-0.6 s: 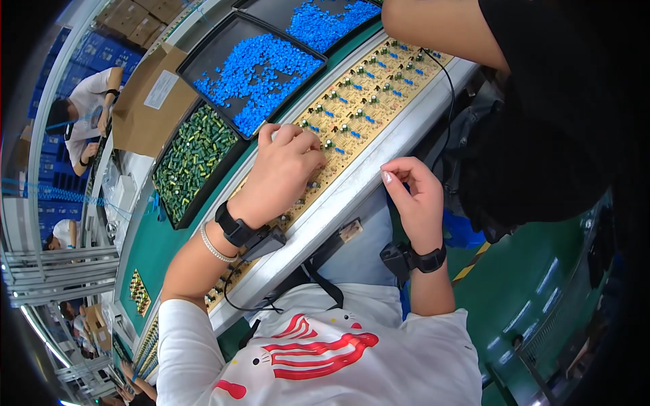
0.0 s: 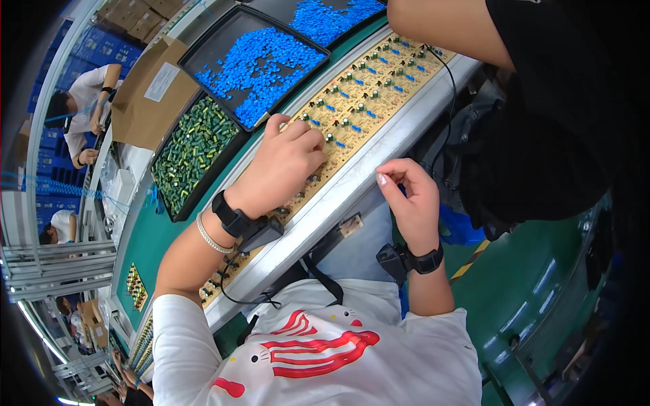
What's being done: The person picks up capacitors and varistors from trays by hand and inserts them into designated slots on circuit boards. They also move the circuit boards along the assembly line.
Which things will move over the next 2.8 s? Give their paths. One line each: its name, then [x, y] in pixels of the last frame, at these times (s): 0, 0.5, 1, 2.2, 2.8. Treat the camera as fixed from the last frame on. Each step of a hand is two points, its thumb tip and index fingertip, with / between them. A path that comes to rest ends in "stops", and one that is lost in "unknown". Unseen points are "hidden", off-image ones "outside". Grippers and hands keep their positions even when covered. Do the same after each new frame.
left hand: [304, 164]/[319, 160] [313, 162]/[318, 158] stops
right hand: [378, 178]/[377, 172] [363, 184]/[361, 177] [363, 190]/[361, 184] stops

